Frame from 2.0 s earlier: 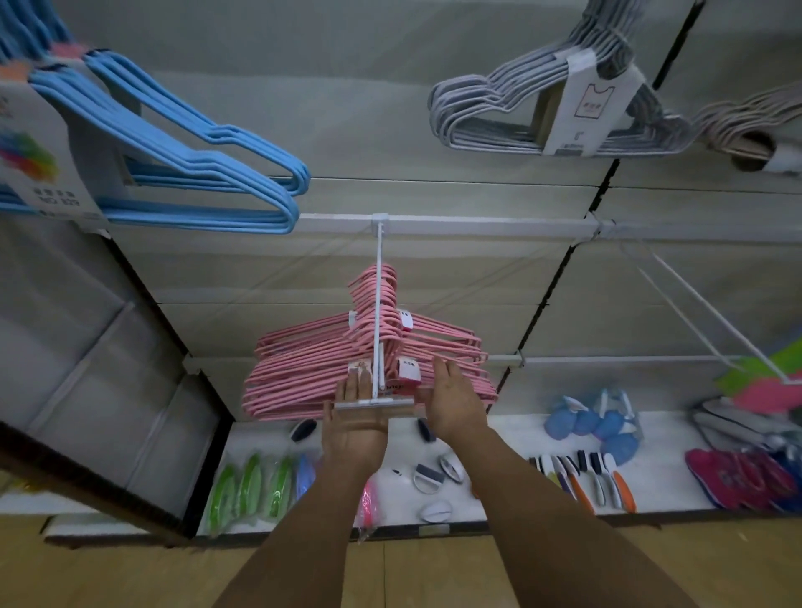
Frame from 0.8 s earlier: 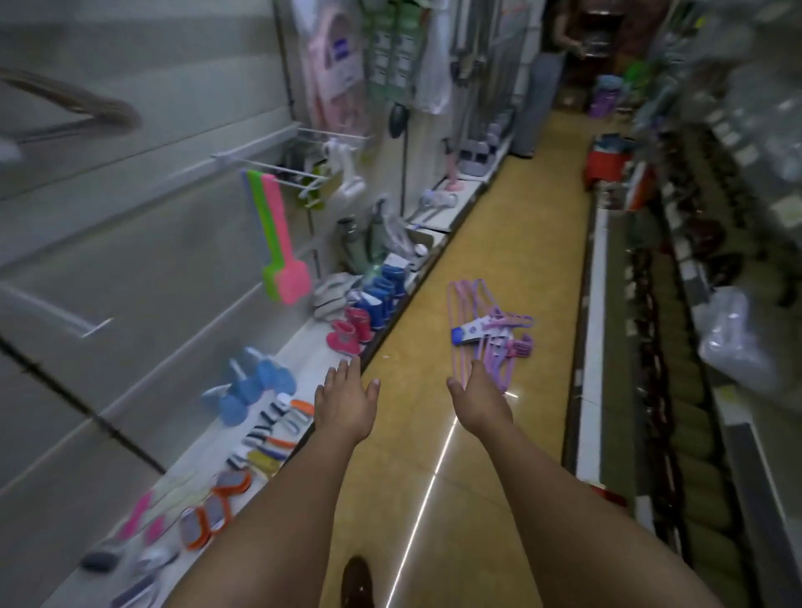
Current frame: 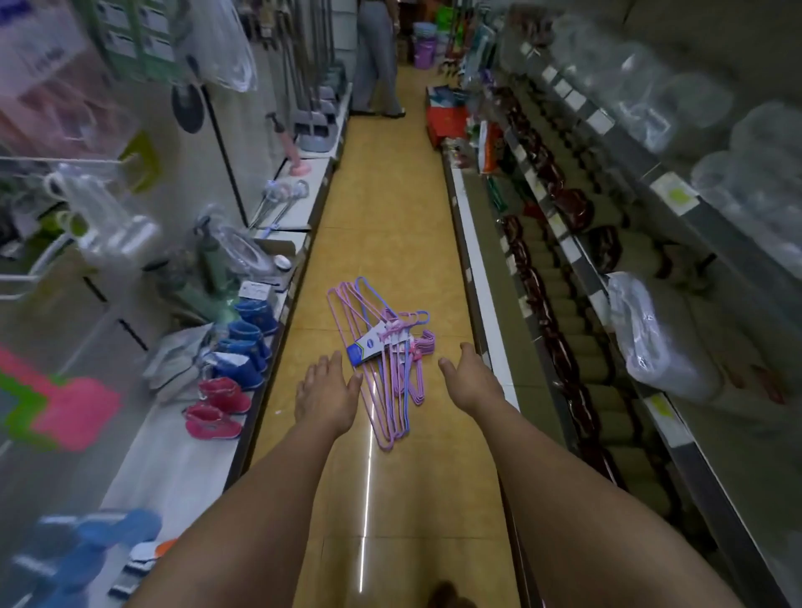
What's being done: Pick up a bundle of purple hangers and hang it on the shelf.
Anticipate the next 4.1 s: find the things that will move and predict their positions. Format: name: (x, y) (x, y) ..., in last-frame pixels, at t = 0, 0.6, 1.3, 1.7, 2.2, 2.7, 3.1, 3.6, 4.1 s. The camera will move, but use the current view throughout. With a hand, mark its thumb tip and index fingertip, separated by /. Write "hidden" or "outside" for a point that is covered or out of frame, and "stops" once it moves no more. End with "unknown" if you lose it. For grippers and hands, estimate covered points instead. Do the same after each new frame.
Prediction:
left hand: (356, 368)/(333, 346) (387, 292)/(365, 286) (373, 356)/(361, 355) (380, 370)/(375, 362) (383, 374)/(376, 367) (386, 384)/(385, 381) (385, 384)/(384, 384) (385, 379)/(386, 376) (384, 372)/(388, 372)
right hand: (443, 353)/(460, 341) (442, 276)/(452, 273) (395, 339)/(401, 338) (388, 362)/(391, 363) (385, 365)/(389, 365) (386, 372)/(394, 369) (379, 369)/(388, 366) (379, 367)/(382, 366) (374, 345)/(374, 348)

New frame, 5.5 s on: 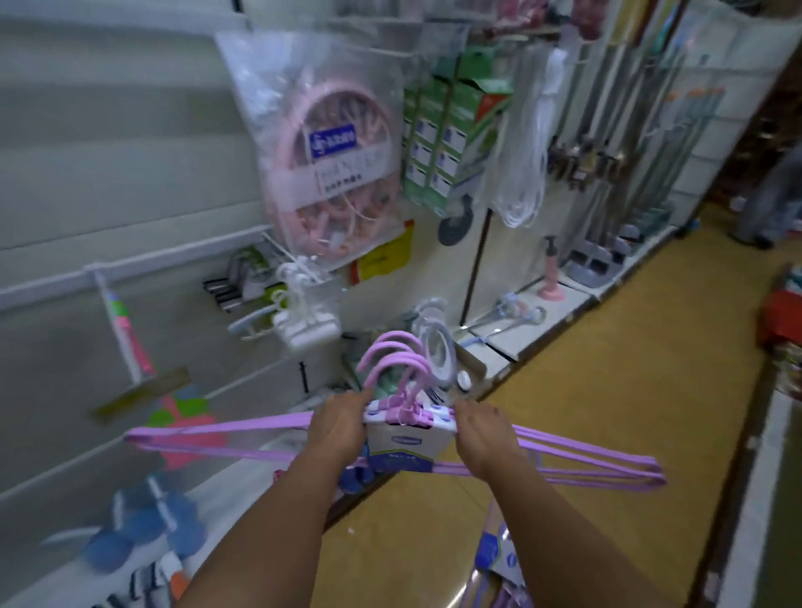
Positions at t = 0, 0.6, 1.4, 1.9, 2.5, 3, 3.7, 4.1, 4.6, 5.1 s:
bundle of long purple hangers: (405, 432) (242, 528) outside outside outside outside outside outside outside outside
left hand: (355, 418)/(365, 407) (158, 532)/(183, 506) outside outside outside outside outside outside outside outside
right hand: (461, 423)/(454, 405) (171, 461)/(176, 462) outside outside outside outside outside outside outside outside

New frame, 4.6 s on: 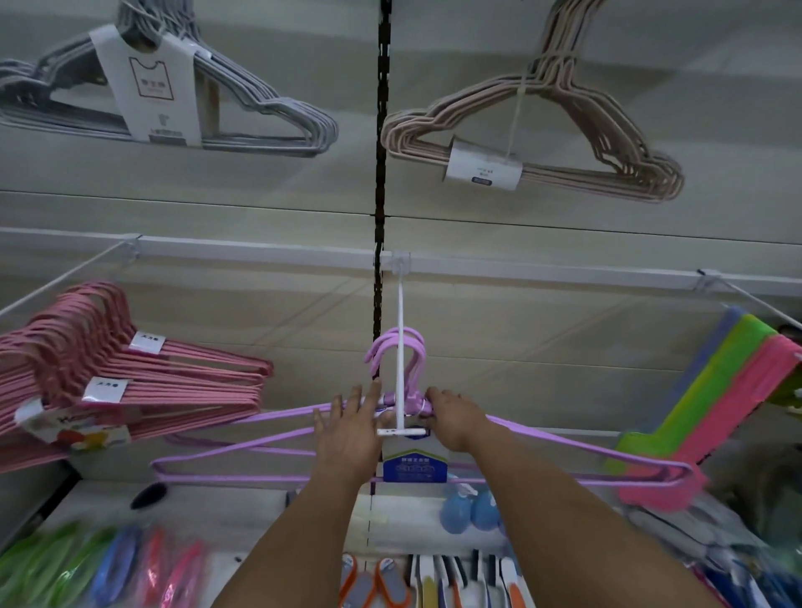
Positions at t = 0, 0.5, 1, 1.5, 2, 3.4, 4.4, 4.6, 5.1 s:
bundle of long purple hangers: (411, 436) (410, 420) (410, 424) stops
left hand: (384, 408)/(370, 375) (389, 395)/(370, 364) (395, 403)/(382, 381) (511, 490)/(491, 455) outside outside outside outside outside
right hand: (419, 416)/(427, 403) (420, 406)/(428, 389) (452, 412)/(463, 385) (625, 514)/(645, 493) outside unknown

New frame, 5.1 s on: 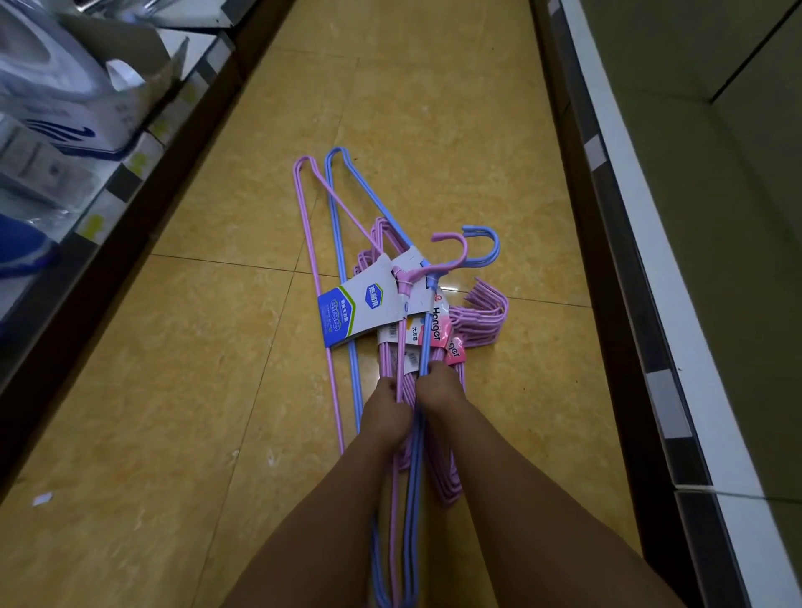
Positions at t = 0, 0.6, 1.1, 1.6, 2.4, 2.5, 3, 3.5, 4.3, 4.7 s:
long purple hanger pack: (372, 298) (351, 296) (313, 288) outside hidden hidden hidden hidden hidden hidden
long blue hanger pack: (417, 283) (390, 286) (347, 276) outside hidden hidden hidden hidden hidden hidden
left hand: (399, 410)/(399, 387) (394, 398)/(392, 390) (296, 369)/(318, 352) unknown
right hand: (423, 381)/(424, 368) (370, 357)/(382, 353) (341, 352)/(338, 335) unknown

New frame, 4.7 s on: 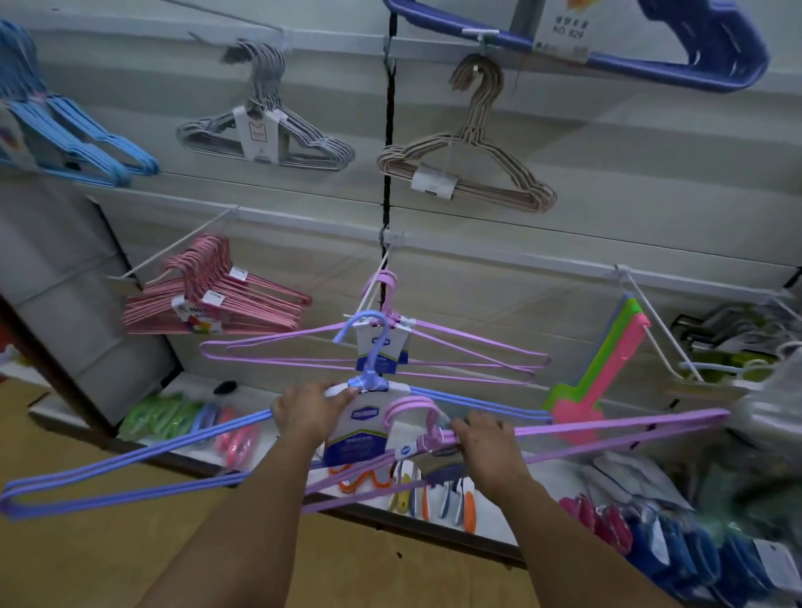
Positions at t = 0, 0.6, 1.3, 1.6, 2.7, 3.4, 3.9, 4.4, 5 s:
long purple hanger pack: (439, 458) (417, 482) (367, 483) (380, 481) (330, 481) (360, 447) (402, 436) (440, 436) (404, 418)
long blue hanger pack: (363, 414) (344, 405) (381, 427) (398, 426) (469, 458) (649, 537) (683, 576) (465, 477) (424, 442)
left hand: (355, 383)/(334, 380) (320, 379)/(312, 385) (344, 424)/(338, 411) (360, 452)/(361, 434) (322, 445)/(316, 438) (336, 429)/(335, 424) (382, 415)/(384, 419) (441, 427)/(429, 434) (397, 425)/(393, 397)
right hand: (463, 439)/(449, 417) (434, 464)/(427, 454) (366, 447)/(369, 439) (374, 447)/(382, 438) (490, 459)/(488, 426) (686, 518)/(691, 495) (667, 509)/(662, 496) (494, 445)/(479, 401) (437, 416)/(427, 390)

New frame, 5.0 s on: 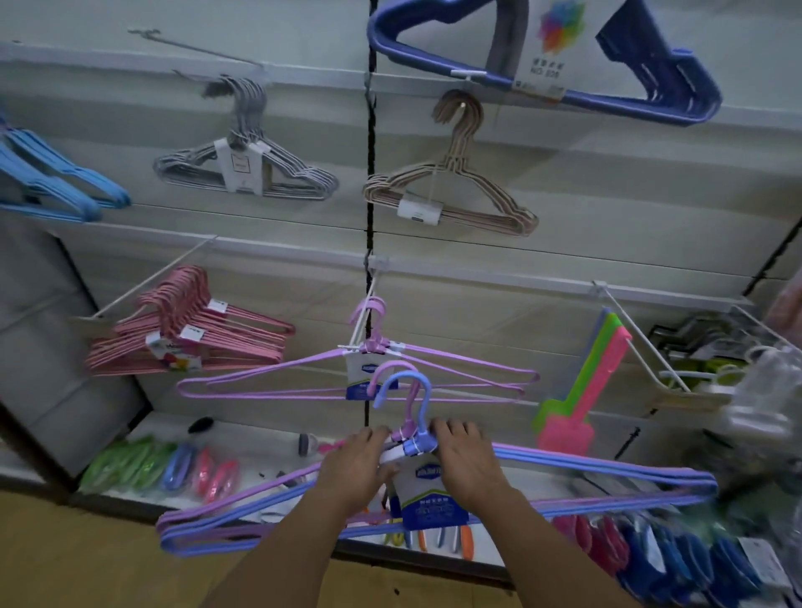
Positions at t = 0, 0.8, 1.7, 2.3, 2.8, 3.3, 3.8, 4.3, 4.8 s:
long purple hanger pack: (406, 449) (377, 398) (367, 381) (373, 367) (373, 369) (374, 368) (374, 368) hidden hidden
long blue hanger pack: (427, 473) (388, 416) (370, 395) (376, 378) (376, 381) (373, 382) (373, 382) hidden hidden
left hand: (401, 458)/(393, 427) (366, 384)/(366, 361) (351, 375)/(351, 346) (352, 361)/(353, 333) (353, 359)/(350, 333) (373, 388)/(365, 371) (606, 502)/(586, 463) outside outside
right hand: (441, 445)/(428, 418) (406, 392)/(398, 376) (380, 375)/(382, 361) (382, 366)/(392, 336) (389, 363)/(393, 337) (438, 386)/(459, 376) (733, 588)/(761, 603) outside outside

